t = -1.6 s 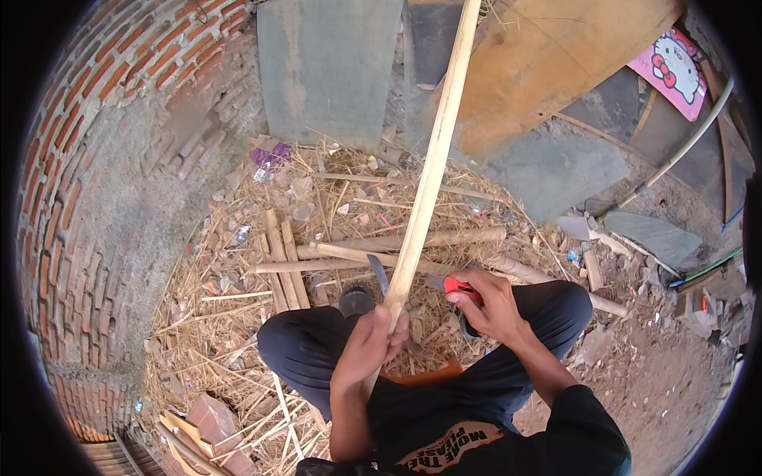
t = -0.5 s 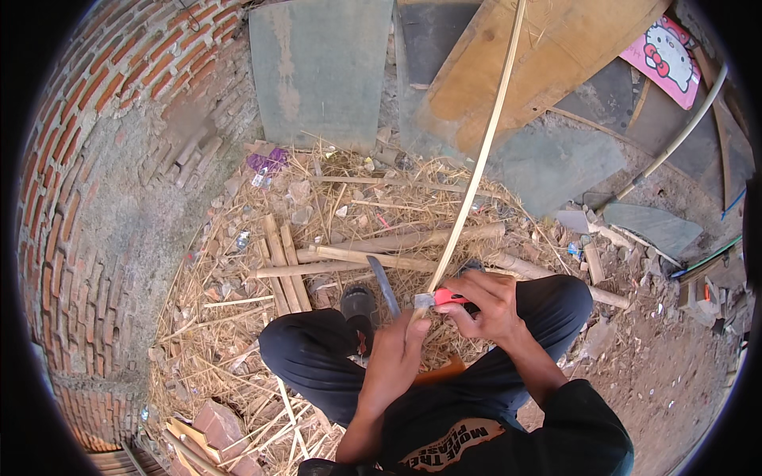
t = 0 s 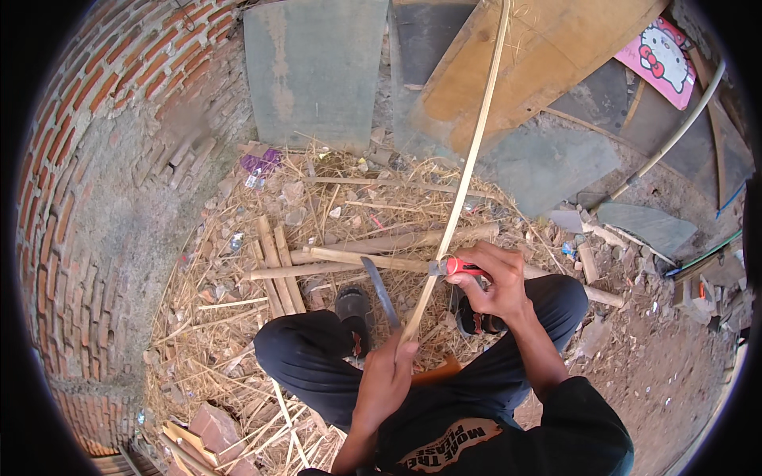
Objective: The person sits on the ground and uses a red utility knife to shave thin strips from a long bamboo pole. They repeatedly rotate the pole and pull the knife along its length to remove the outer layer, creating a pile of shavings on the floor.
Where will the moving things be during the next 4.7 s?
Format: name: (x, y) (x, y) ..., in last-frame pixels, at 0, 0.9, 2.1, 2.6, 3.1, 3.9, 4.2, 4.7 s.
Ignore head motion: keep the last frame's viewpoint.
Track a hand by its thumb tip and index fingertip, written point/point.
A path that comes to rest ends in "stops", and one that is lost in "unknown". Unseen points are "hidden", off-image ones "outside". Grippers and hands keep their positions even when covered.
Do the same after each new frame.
long split bamboo pole: (417, 317) (404, 314) (410, 307) (424, 312) (419, 307) (390, 302) (383, 307) (381, 305)
red utility knife: (462, 268) (459, 216) (470, 144) (500, 115) (511, 145) (509, 142) (521, 155) (525, 157)
left hand: (413, 340)/(412, 334) (390, 354)/(395, 375) (388, 383)/(391, 392) (387, 397)/(387, 405) (372, 395)/(375, 408) (351, 383)/(338, 388) (339, 387)/(321, 388) (330, 385)/(313, 386)
right hand: (449, 277)/(453, 259) (448, 221)/(447, 205) (461, 145)/(464, 141) (491, 113)/(495, 111) (510, 121)/(500, 137) (496, 141)/(495, 139) (505, 149)/(502, 154) (508, 153)/(506, 157)

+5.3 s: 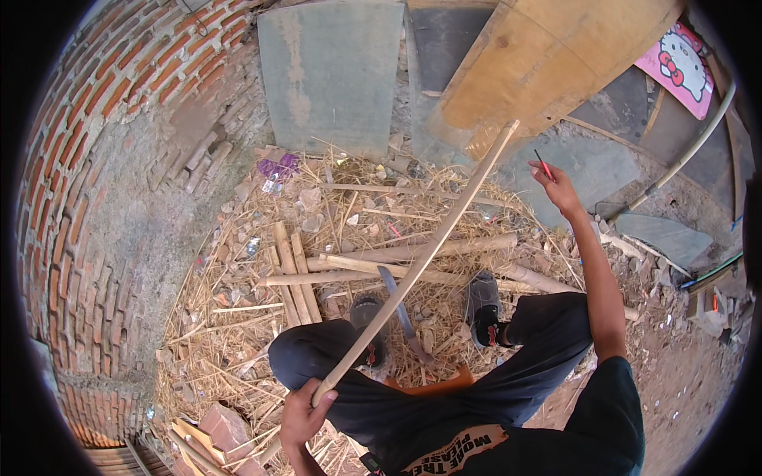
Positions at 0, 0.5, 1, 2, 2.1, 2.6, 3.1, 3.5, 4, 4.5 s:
long split bamboo pole: (383, 315) (399, 317) (400, 318) (391, 304) (397, 308) (416, 307) (468, 326) (433, 311) stops
red utility knife: (547, 170) (544, 167) (544, 169) (453, 307) (446, 319) (438, 335) (516, 250) (468, 340) (454, 347) (451, 344)
left hand: (335, 392)/(326, 395) (340, 396)/(327, 395) (341, 396)/(328, 395) (384, 336)/(385, 348) (396, 337)/(391, 344) (422, 339)/(404, 341) (441, 369)/(425, 367) (435, 349)/(414, 347) stops
right hand: (532, 171)/(531, 157) (524, 162)/(520, 144) (527, 163)/(531, 168) (440, 320)/(438, 291) (431, 336)/(431, 307) (428, 344)/(429, 321) (499, 249)/(501, 235) (448, 352)/(454, 329) (442, 356)/(445, 333) (442, 353)/(443, 330)

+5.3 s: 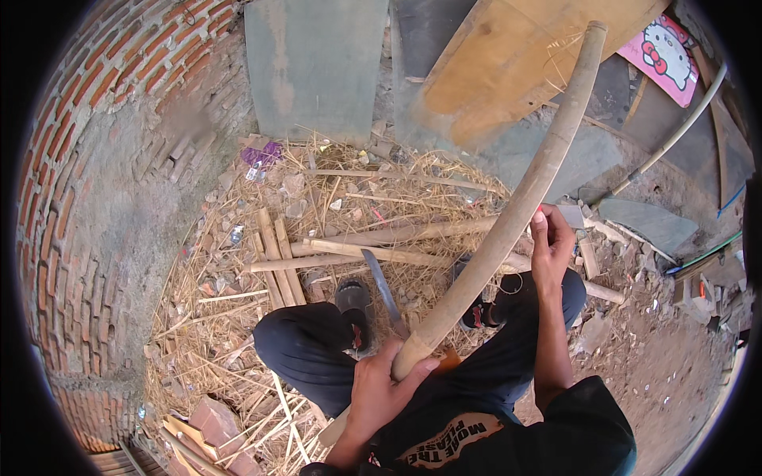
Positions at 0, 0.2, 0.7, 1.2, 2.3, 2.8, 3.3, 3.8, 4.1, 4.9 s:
long split bamboo pole: (455, 302) (425, 290) (422, 287) (420, 286) (419, 296) (421, 302) (435, 301) (402, 301) (414, 291) (412, 291)
red utility knife: (542, 212) (493, 270) (439, 319) (441, 311) (504, 205) (521, 136) (547, 131) (474, 253) (428, 316) (431, 311)
left hand: (435, 361)/(409, 359) (434, 345)/(405, 330) (426, 325)/(407, 327) (423, 322)/(400, 326) (403, 356)/(383, 356) (402, 372)/(380, 374) (393, 387)/(376, 392) (391, 336)/(389, 354) (409, 327)/(407, 325) (409, 324)/(401, 319)
right hand: (533, 212)/(530, 213) (478, 276)/(485, 263) (427, 329)/(433, 307) (432, 321)/(436, 299) (488, 205)/(494, 193) (508, 139)/(511, 136) (548, 107)/(532, 117) (460, 262)/(463, 246) (418, 329)/(420, 304) (421, 322)/(426, 300)

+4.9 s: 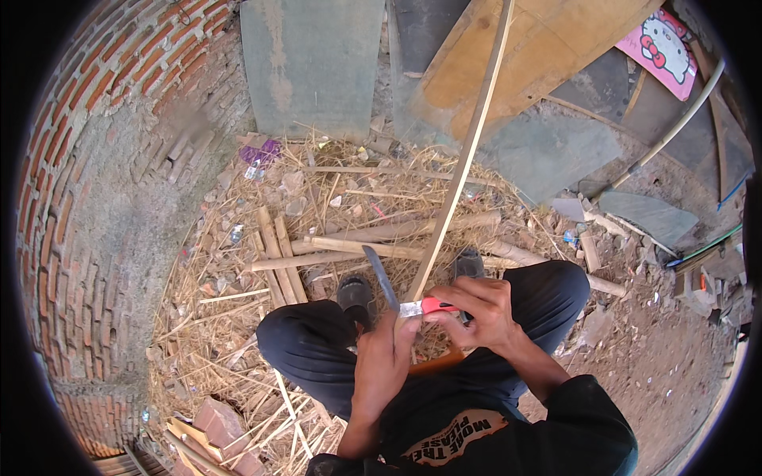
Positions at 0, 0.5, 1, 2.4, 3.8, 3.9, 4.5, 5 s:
long split bamboo pole: (418, 286) (424, 295) (433, 300) (415, 281) (426, 295) (427, 295) (445, 302) (446, 298)
red utility knife: (437, 306) (472, 252) (520, 158) (460, 280) (463, 264) (464, 264) (528, 165) (544, 114)
left hand: (415, 319)/(407, 314) (415, 337)/(406, 342) (409, 364)/(400, 369) (403, 312)/(419, 327) (423, 323)/(417, 325) (424, 327)/(416, 327) (422, 361)/(414, 361) (403, 378)/(401, 387)
right hand: (427, 317)/(432, 294) (462, 259)/(466, 240) (504, 156)/(507, 150) (447, 292)/(452, 270) (453, 273)/(457, 250) (457, 271)/(460, 250) (510, 168)/(514, 158) (543, 116)/(543, 119)

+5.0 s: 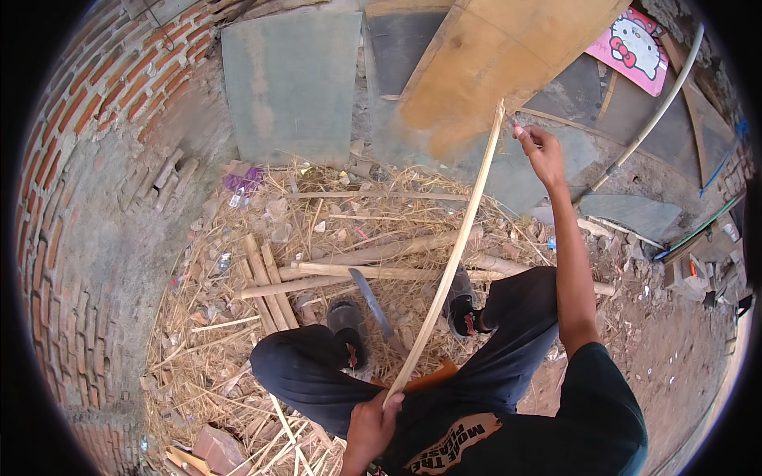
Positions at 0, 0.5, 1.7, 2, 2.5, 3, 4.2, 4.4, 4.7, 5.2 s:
long split bamboo pole: (433, 314) (403, 307) (412, 297) (410, 296) (407, 298) (416, 312) (433, 322) (433, 321) (408, 310) (398, 299)
red utility knife: (518, 127) (483, 209) (447, 310) (435, 319) (436, 313) (474, 257) (516, 137) (520, 137) (531, 152) (478, 252)
left hand: (398, 393)/(397, 403) (391, 354)/(401, 363) (420, 333)/(401, 325) (419, 324)/(403, 321) (415, 323)/(402, 322) (417, 348)/(402, 347) (404, 403)/(394, 400) (405, 403)/(395, 399) (395, 387)/(385, 383) (410, 344)/(396, 328)
right hand: (517, 130)/(517, 132) (477, 217)/(473, 211) (437, 321)/(438, 300) (427, 330)/(430, 307) (430, 324)/(428, 301) (462, 264)/(467, 246) (509, 136)/(513, 133) (517, 134)/(513, 140) (526, 150)/(528, 154) (470, 259)/(471, 249)

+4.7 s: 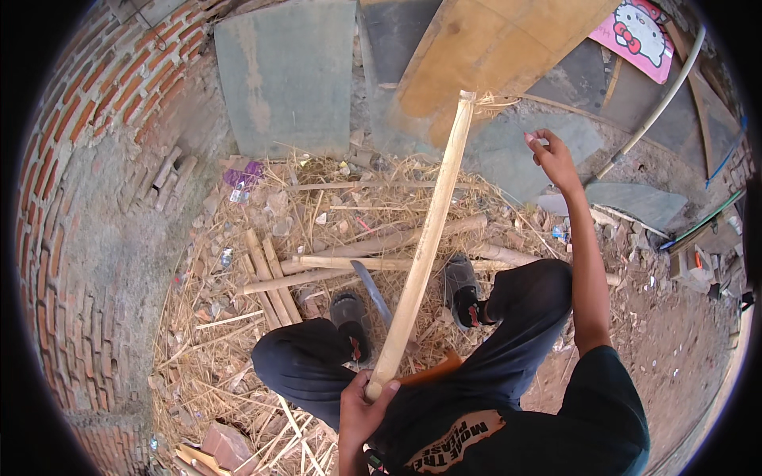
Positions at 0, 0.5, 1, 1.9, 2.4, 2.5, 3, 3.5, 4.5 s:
long split bamboo pole: (408, 305) (397, 295) (412, 292) (410, 299) (433, 308) (428, 300) (403, 298) (409, 298) (412, 296)
red utility knife: (532, 139) (478, 245) (430, 329) (423, 332) (513, 211) (511, 214) (489, 246) (470, 300) (435, 326)
left hand: (396, 384)/(386, 380) (409, 341)/(395, 325) (433, 339)/(412, 312) (429, 337)/(415, 327) (433, 358)/(420, 347) (428, 349)/(425, 338) (418, 338)/(427, 337) (435, 347)/(419, 334) (425, 326)/(403, 327)
right hand: (528, 137)/(529, 141) (470, 252)/(471, 243) (423, 339)/(423, 318) (422, 341)/(420, 321) (505, 213)/(505, 209) (503, 220)/(498, 217) (485, 250)/(479, 251) (451, 312)/(455, 289) (429, 335)/(430, 314)

